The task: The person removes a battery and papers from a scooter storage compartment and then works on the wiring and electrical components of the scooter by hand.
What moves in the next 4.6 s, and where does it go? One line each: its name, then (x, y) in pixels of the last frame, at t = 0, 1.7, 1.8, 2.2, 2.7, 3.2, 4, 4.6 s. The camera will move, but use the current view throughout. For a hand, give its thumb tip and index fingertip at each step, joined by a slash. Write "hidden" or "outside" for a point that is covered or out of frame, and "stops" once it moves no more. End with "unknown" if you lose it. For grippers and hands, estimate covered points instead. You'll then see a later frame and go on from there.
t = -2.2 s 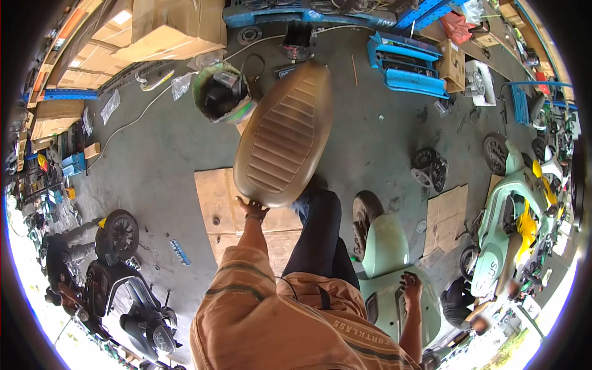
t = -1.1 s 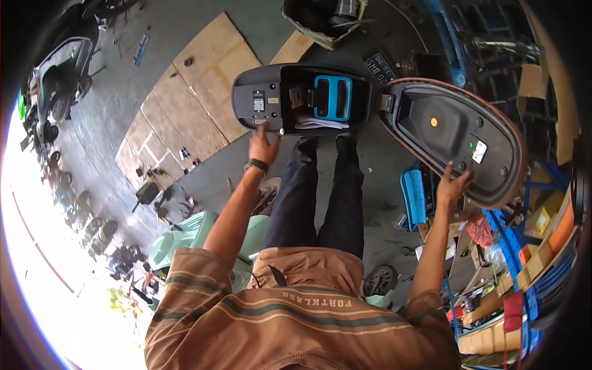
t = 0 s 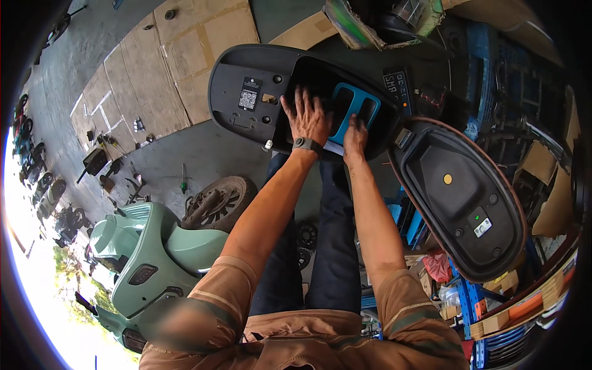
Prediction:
black battery with blue handle: (352, 113) (353, 131) (363, 159) (371, 254) (351, 225) (341, 223) (190, 140) (179, 81)
left hand: (332, 116)/(319, 95) (304, 96)/(295, 71) (299, 95)/(293, 71) (300, 98)/(292, 68) (291, 97)/(281, 61) (282, 111)/(265, 83) (213, 211)/(207, 197) (206, 207)/(203, 196)
right hand: (356, 114)/(353, 116) (380, 136)/(366, 146) (408, 178)/(389, 186) (367, 291)/(358, 292) (346, 236)/(343, 241) (338, 226)/(335, 226) (190, 143)/(211, 139) (170, 87)/(186, 84)

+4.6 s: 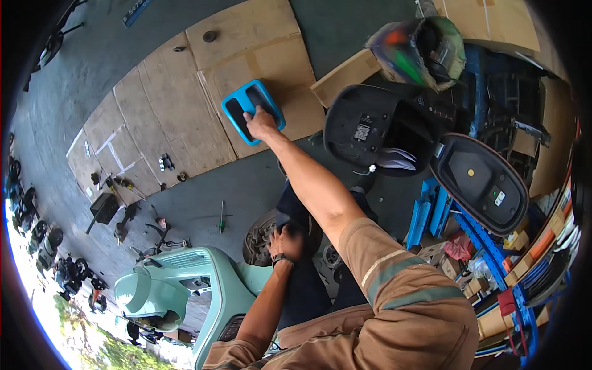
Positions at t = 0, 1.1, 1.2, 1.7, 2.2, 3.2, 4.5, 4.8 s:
black battery with blue handle: (253, 110) (266, 110) stops
folded white papers: (397, 159) (383, 153) (395, 155) (391, 205) (393, 206) (424, 216) (418, 215) (418, 214)
gray framed license plate: hidden hidden hidden hidden hidden (419, 160) (437, 171) (431, 171)
left hand: (298, 237)/(286, 228) (399, 219)/(396, 204) (400, 211)/(394, 197) (386, 209)/(379, 205) (387, 206)/(383, 200) (422, 168)/(421, 163) (446, 178)/(458, 181) (440, 178)/(448, 188)
right hand: (243, 116)/(255, 114) (398, 162)/(389, 154) (409, 165)/(401, 158) (407, 212)/(398, 207) (400, 209)/(391, 195) (428, 211)/(421, 209) (423, 210)/(417, 207) (423, 209)/(418, 204)

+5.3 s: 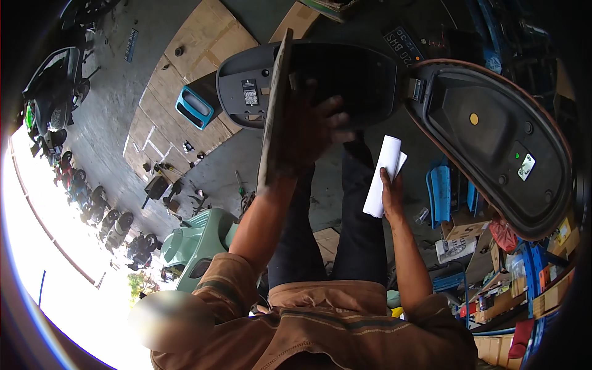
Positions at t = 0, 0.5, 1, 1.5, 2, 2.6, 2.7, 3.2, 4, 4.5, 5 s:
folded white papers: (385, 176) (382, 170) (369, 169) (341, 149) outside outside outside stops
gray framed license plate: (276, 111) (268, 92) (261, 93) (261, 96) (261, 96) (261, 96) (261, 96) (264, 94) (273, 151) (254, 108) (369, 169)
left hand: (293, 100)/(322, 90) (292, 136)/(269, 119) (289, 112)/(266, 73) (339, 120)/(338, 111) (300, 113)/(305, 104) (286, 148)/(283, 136) (277, 134)/(264, 116) (284, 114)/(259, 70) (287, 156)/(247, 129) (273, 116)/(231, 88) (386, 184)/(369, 137)
right hand: (381, 169)/(389, 163) (378, 164)/(385, 159) (362, 171)/(379, 158) (344, 166)/(359, 139) (378, 13)/outside outside outside (343, 186)/(345, 177) (357, 193)/(360, 187) (374, 192)/(377, 184) (375, 198)/(383, 189)

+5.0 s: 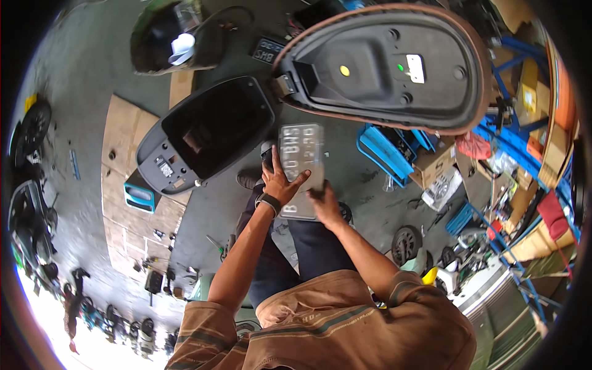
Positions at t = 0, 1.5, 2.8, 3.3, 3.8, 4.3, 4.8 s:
brown hinged scooter seat: (382, 70) (382, 70) (378, 65) (165, 278) hidden (50, 277) (41, 269)
black plastic storage compartment: (208, 134) (208, 134) (228, 142) (172, 302) (139, 359) (119, 337) (118, 340)
gray framed license plate: (302, 171) (174, 189) (174, 189) (174, 189) hidden hidden hidden
left hand: (305, 176)/(267, 146) (176, 206)/(176, 206) (175, 184)/(174, 187) (156, 318)/(162, 312) outside (117, 360)/(119, 355) (125, 359)/(126, 354)
right hand: (307, 194)/(312, 181) (430, 144)/(430, 137) (464, 117)/(499, 67) unknown

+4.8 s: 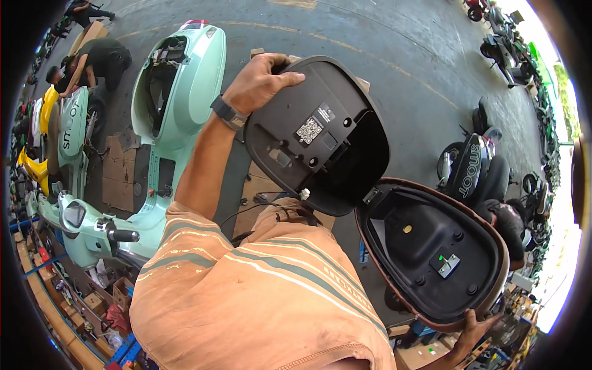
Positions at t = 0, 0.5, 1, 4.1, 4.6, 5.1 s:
brown hinged scooter seat: (431, 253) (469, 141) (434, 22) hidden hidden (127, 241)
black plastic storage compartment: (319, 137) (352, 58) (335, 15) (215, 168) (202, 172) (168, 172)
left hand: (306, 74)/(300, 74) (329, 14)/(322, 20) (300, 8)/(295, 12) (269, 113)/(274, 118) (244, 134)/(249, 137) (202, 173)/(210, 172)
right hand: (471, 310)/(500, 304) (526, 153)/(543, 140) (477, 9)/outside unknown

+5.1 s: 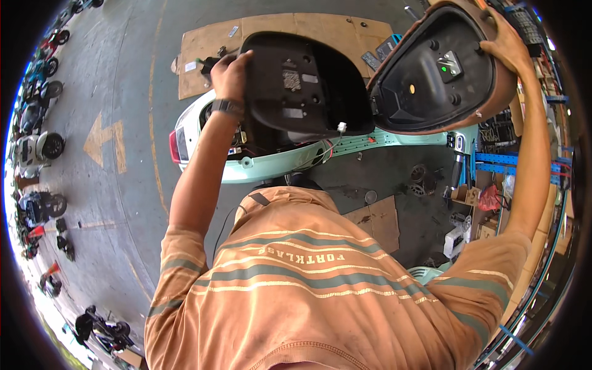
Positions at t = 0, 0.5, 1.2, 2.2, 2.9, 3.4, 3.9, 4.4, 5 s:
brown hinged scooter seat: (442, 72) (427, 82) (452, 95) (456, 73) stops
black plastic storage compartment: (305, 92) (313, 95) (374, 103) (353, 98) stops
white connector with red wires: hidden hidden hidden hidden hidden (258, 103) (273, 154) (269, 118) (309, 150)
left hand: (248, 53)/(246, 58) (320, 37)/(313, 39) (418, 45)/(411, 46) (264, 139)/(265, 137) (286, 138)/(281, 139) (259, 119)/(254, 121) (248, 164)/(250, 156) (272, 132)/(273, 137) (305, 158)/(307, 158)
right hand: (489, 41)/(488, 3) (480, 55)/(477, 20) (449, 66)/(464, 43) (336, 148)/(342, 144) (314, 278)/(317, 276) (324, 211)/(326, 208) (281, 111)/(260, 110) (289, 153)/(292, 143) (313, 162)/(320, 158)

